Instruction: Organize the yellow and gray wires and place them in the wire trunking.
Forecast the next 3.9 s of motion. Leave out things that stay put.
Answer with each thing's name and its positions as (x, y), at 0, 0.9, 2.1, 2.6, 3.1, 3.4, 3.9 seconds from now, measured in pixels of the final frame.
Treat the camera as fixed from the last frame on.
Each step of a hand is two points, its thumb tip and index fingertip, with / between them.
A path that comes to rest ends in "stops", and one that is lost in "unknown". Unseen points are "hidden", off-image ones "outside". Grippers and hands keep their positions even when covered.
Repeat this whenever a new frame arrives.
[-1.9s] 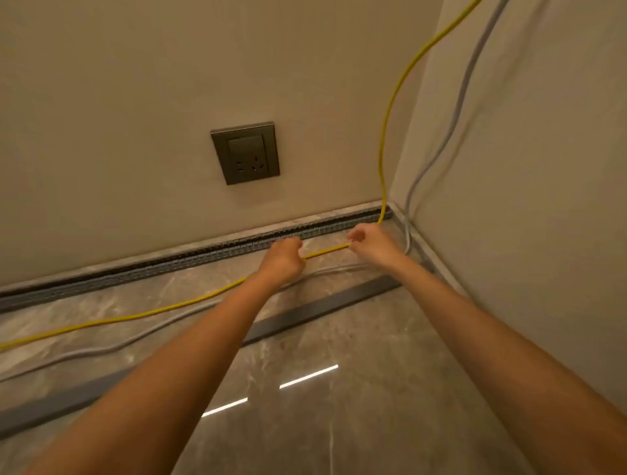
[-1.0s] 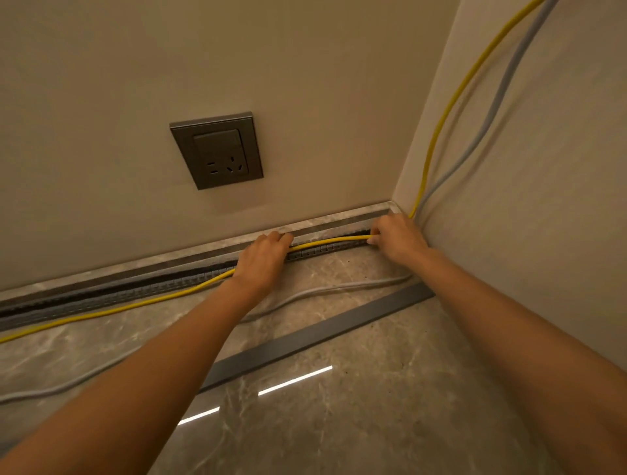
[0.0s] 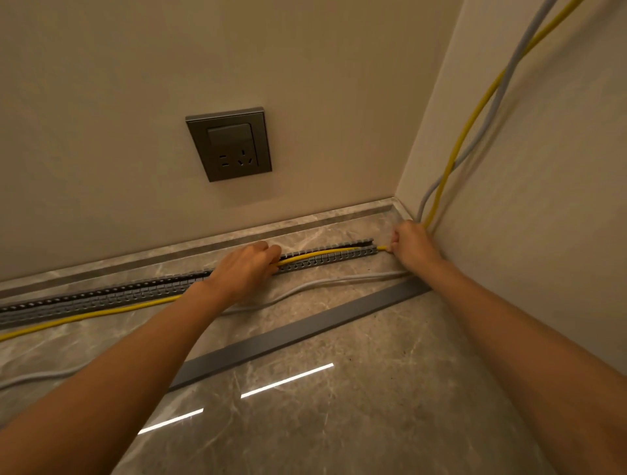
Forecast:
yellow wire: (323, 253) (320, 256) (234, 270) (336, 251) (335, 252) (335, 254) (290, 261)
gray wire: (323, 282) (323, 282) (338, 245) (239, 266) (234, 266) (237, 266) (180, 278)
gray slotted wire trunking: (181, 285) (183, 284) (189, 285) (196, 286) (196, 281) (193, 285) (146, 297)
left hand: (279, 260)/(277, 255) (280, 268)/(282, 249) (294, 260)/(304, 246) (301, 256)/(302, 250) (292, 264)/(294, 256) (292, 266)/(299, 254) (249, 268)/(249, 242)
right hand: (391, 244)/(393, 245) (373, 251)/(381, 236) (375, 246)/(375, 245) (379, 247)/(384, 251) (380, 246)/(378, 242) (385, 237)/(380, 236) (333, 246)/(324, 233)

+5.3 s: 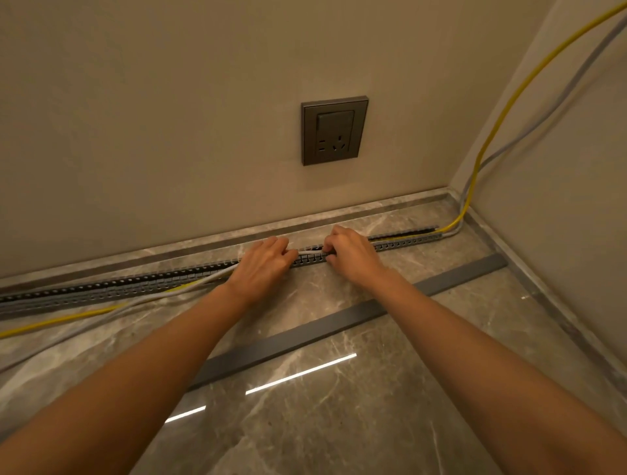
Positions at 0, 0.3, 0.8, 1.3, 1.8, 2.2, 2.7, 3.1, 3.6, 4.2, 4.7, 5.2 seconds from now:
yellow wire: (390, 240) (309, 255) (325, 253) (355, 247) (355, 249) (353, 248) (317, 258) (312, 260) (319, 260) (333, 256) (149, 286) (130, 296)
gray wire: (310, 253) (386, 240) (408, 238) (270, 258) (264, 261) (262, 263) (221, 270) (222, 272) (145, 280) (250, 272) (152, 279) (130, 290)
gray slotted wire trunking: (206, 273) (200, 274) (218, 275) (247, 269) (246, 273) (162, 284) (104, 297) (113, 295) (138, 293) (155, 292) (149, 293) (123, 303)
left hand: (270, 282)/(276, 272) (281, 272)/(277, 271) (288, 258)/(286, 253) (322, 251)/(324, 241) (325, 250)/(327, 248) (229, 272)/(229, 262) (184, 280)/(198, 268) (176, 294)/(181, 288) (209, 274)/(209, 269) (221, 274)/(227, 274) (121, 295)/(125, 270) (94, 301)/(105, 288)
right hand: (327, 251)/(325, 245) (329, 251)/(325, 247) (347, 245)/(349, 241) (388, 239)/(383, 239) (397, 267)/(394, 256) (292, 258)/(287, 247) (253, 265)/(247, 260) (258, 264)/(254, 261) (263, 273)/(257, 264) (282, 262)/(273, 248) (188, 281)/(177, 263) (156, 291)/(146, 283)

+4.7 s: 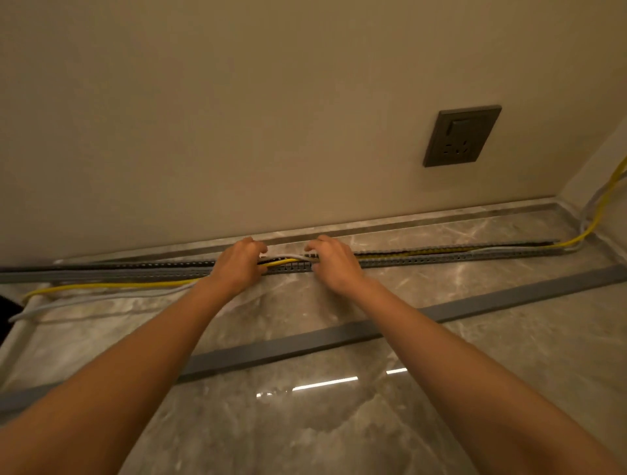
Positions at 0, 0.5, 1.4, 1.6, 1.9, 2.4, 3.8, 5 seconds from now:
yellow wire: (284, 261) (268, 268) (178, 284) (277, 275) (283, 274) (309, 273) (204, 278) (287, 274)
gray wire: (287, 256) (269, 263) (273, 275) (358, 266) (365, 266) (392, 265) (205, 275) (129, 284)
gray slotted wire trunking: (284, 267) (263, 273) (270, 276) (274, 278) (280, 277) (301, 276) (267, 279) (279, 280)
left hand: (264, 266)/(264, 247) (242, 269)/(248, 260) (249, 282)/(247, 276) (259, 274)/(259, 263) (254, 270)/(259, 266) (275, 270)/(281, 266) (181, 271)/(188, 273) (194, 283)/(194, 280)
right hand: (318, 260)/(307, 245) (291, 266)/(282, 258) (292, 268)/(291, 264) (302, 269)/(296, 265) (307, 276)/(299, 265) (336, 269)/(336, 266) (224, 272)/(225, 270) (231, 274)/(232, 273)

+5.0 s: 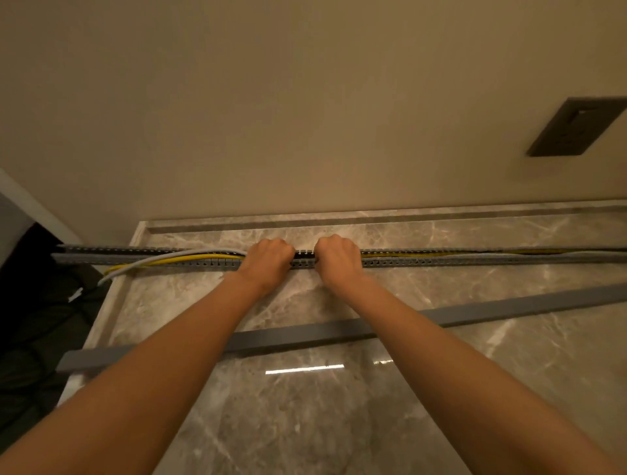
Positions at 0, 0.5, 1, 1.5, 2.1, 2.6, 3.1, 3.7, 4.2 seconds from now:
yellow wire: (382, 255) (379, 258) (206, 254) (205, 247) (367, 256) (149, 257) (117, 267) (93, 241) (110, 246)
gray wire: (225, 251) (285, 258) (206, 250) (206, 243) (210, 257) (143, 253) (131, 262) (99, 246) (98, 241)
gray slotted wire trunking: (372, 260) (376, 260) (339, 260) (317, 258) (318, 260) (290, 261) (259, 261) stops
left hand: (286, 256)/(282, 253) (249, 253)/(252, 247) (182, 259)/(182, 245) (175, 240)/(181, 235) (176, 259)/(175, 262) (79, 248)/(58, 231) (116, 275)/(120, 277) (62, 247)/(71, 237) (65, 253)/(61, 259)
right hand: (327, 249)/(324, 248) (326, 256)/(316, 252) (236, 252)/(234, 245) (240, 246)/(238, 243) (241, 256)/(239, 257) (161, 256)/(164, 232) (136, 260)/(135, 243) (140, 253)/(141, 239) (149, 244)/(149, 239)

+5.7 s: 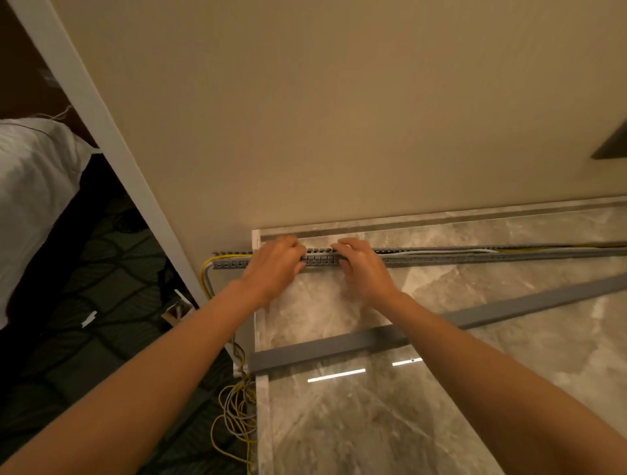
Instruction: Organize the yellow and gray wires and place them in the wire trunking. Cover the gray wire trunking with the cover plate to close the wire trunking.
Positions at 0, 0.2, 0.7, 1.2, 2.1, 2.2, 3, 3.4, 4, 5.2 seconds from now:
yellow wire: (233, 257) (241, 257) (524, 250) (546, 251) outside outside outside (626, 243) outside outside
gray wire: (319, 255) (345, 255) (458, 251) (617, 251) outside outside outside outside outside outside
gray slotted wire trunking: (436, 257) (442, 258) (463, 256) (466, 258) (548, 253) (554, 254) (603, 248) (595, 248) (595, 249) (583, 243)
gray cover plate: (460, 318) (460, 318) (460, 318) (460, 318) (460, 318) (460, 318) (460, 318) (460, 318) (488, 298) (470, 261)
left hand: (301, 257)/(299, 249) (318, 260)/(323, 251) (325, 249)/(329, 243) (506, 257)/(507, 248) (590, 245)/(579, 237) (595, 246)/(583, 237) outside outside outside outside
right hand: (346, 261)/(335, 241) (362, 265)/(353, 250) (403, 270)/(389, 247) (554, 273)/(535, 253) outside outside outside outside outside outside

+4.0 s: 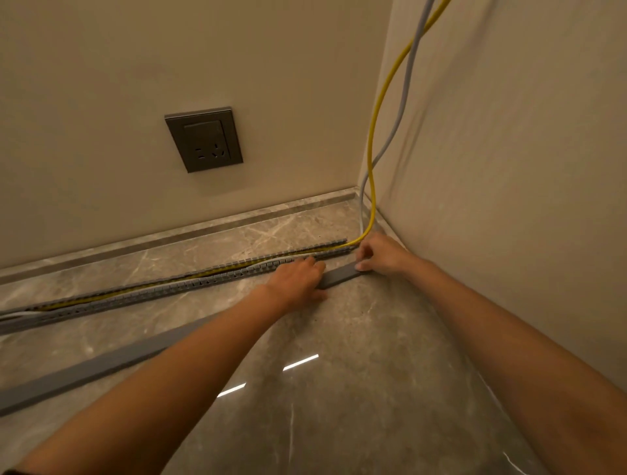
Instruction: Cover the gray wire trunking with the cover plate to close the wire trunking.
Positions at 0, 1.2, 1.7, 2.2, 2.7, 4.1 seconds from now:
gray slotted wire trunking: (171, 287) (154, 282) (182, 272) (187, 275) (191, 276) (181, 283)
gray cover plate: (162, 342) (156, 297) (173, 289) (174, 292) (175, 294) (168, 299)
left hand: (327, 287)/(319, 267) (276, 262)/(281, 244) (306, 254)/(302, 237) (303, 258)/(300, 246) (311, 259)/(304, 242) (297, 271)/(291, 255)
right hand: (354, 269)/(359, 267) (328, 257)/(333, 248) (329, 252)/(331, 245) (330, 257)/(330, 237) (331, 260)/(329, 248) (321, 267)/(322, 251)

